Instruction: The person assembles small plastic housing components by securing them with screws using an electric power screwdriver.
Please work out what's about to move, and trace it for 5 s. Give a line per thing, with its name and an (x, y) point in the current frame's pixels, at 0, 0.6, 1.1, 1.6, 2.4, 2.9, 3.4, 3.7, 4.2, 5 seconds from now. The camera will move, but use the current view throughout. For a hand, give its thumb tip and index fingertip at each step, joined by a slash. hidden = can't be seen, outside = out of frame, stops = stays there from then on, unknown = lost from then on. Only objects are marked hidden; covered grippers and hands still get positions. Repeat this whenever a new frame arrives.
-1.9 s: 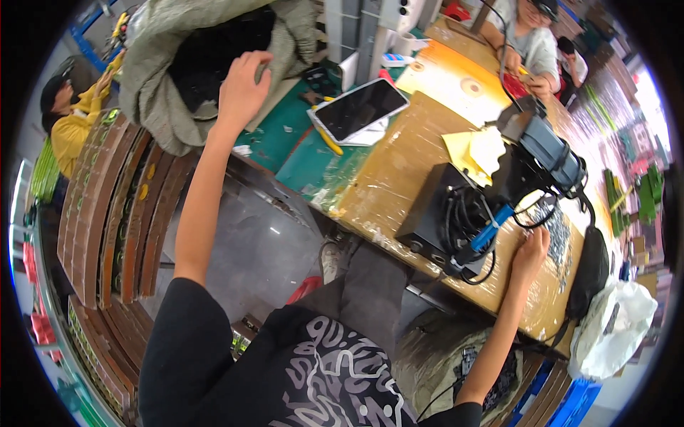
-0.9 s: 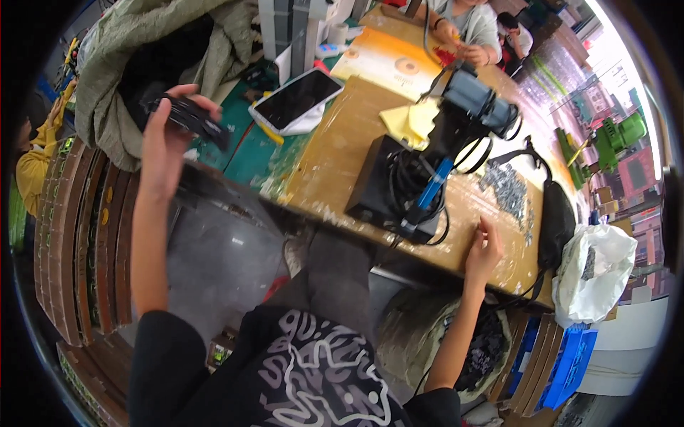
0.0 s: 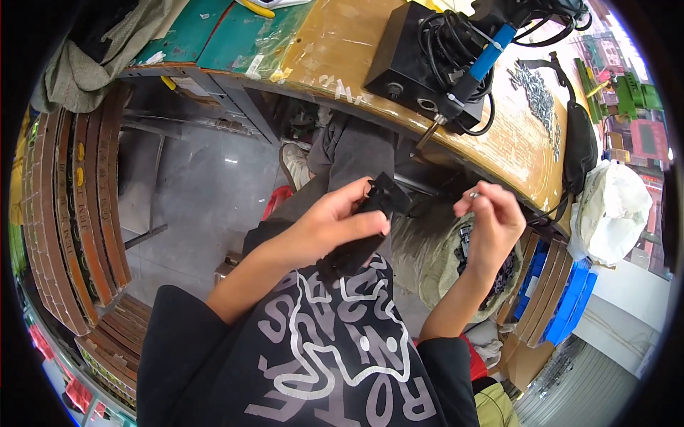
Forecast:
black plastic chassis housing: (363, 230) (386, 218) (367, 206) (373, 206) (393, 240) (410, 252) (415, 261) (410, 265) (404, 263) (375, 255)
small silver part: (473, 195) (434, 220) (401, 213) (409, 205) (423, 224) (426, 237) (430, 247) (426, 250) (420, 248) hidden
left hand: (376, 213)/(385, 216) (388, 226)/(399, 206) (381, 218)/(386, 193) (384, 223)/(395, 205) (384, 283)/(389, 279) (397, 286)/(398, 291) (396, 294)/(396, 298) (388, 305)/(387, 301) (377, 309)/(375, 299) (397, 230)/(402, 221)
right hand: (478, 194)/(481, 183) (431, 219)/(432, 213) (402, 219)/(409, 211) (414, 210)/(420, 201) (420, 230)/(427, 218) (428, 243)/(431, 231) (430, 249)/(439, 238) (426, 253)/(436, 241) (420, 250)/(428, 239) (423, 239)/(417, 224)

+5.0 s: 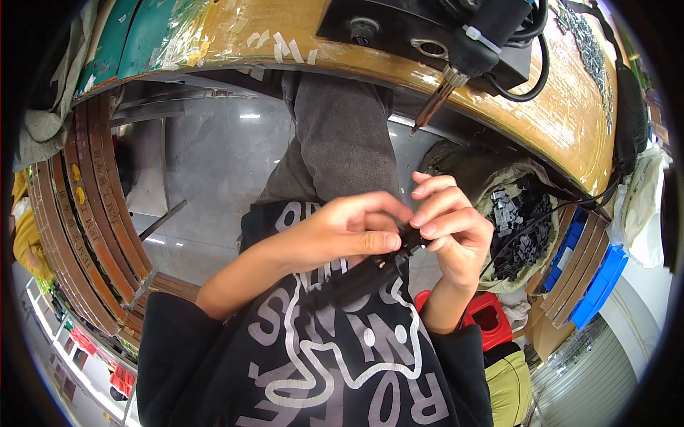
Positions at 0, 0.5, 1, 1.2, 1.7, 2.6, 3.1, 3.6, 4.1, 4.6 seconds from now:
black plastic chassis housing: (363, 275) (378, 209) (380, 208) (384, 208) (380, 202) (384, 195) (376, 191) (409, 157) hidden hidden
left hand: (394, 240)/(407, 218) (392, 165)/(394, 158) (393, 158)/(398, 148) (398, 160)/(400, 149) (394, 152)/(397, 144) (399, 148)/(396, 145) (387, 148)/(383, 144) (349, 151)/(344, 131) (339, 152)/(341, 148) (323, 148)/(326, 145)
right hand: (429, 255)/(424, 233) (404, 197)/(415, 150) (404, 198)/(419, 145) (409, 196)/(423, 144) (402, 187)/(414, 139) (406, 183)/(417, 135) (390, 195)/(395, 151) (417, 179)/(413, 173) (519, 238)/(512, 241) (541, 188)/(555, 186)

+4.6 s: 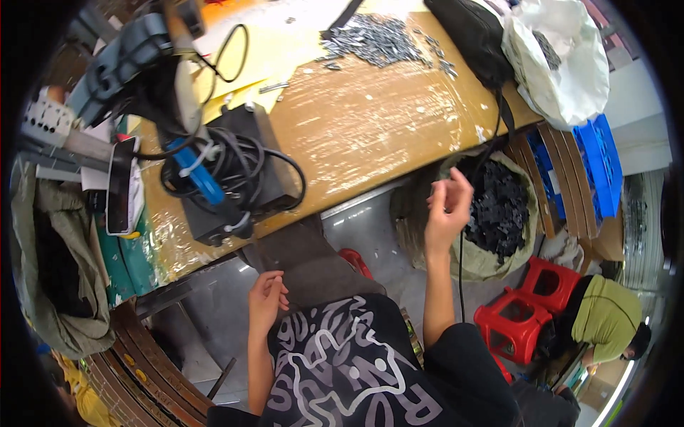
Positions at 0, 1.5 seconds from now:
left hand: (280, 279)/(283, 275) (91, 314)/(83, 296)
right hand: (439, 186)/(450, 172) (340, 75)/(338, 71)

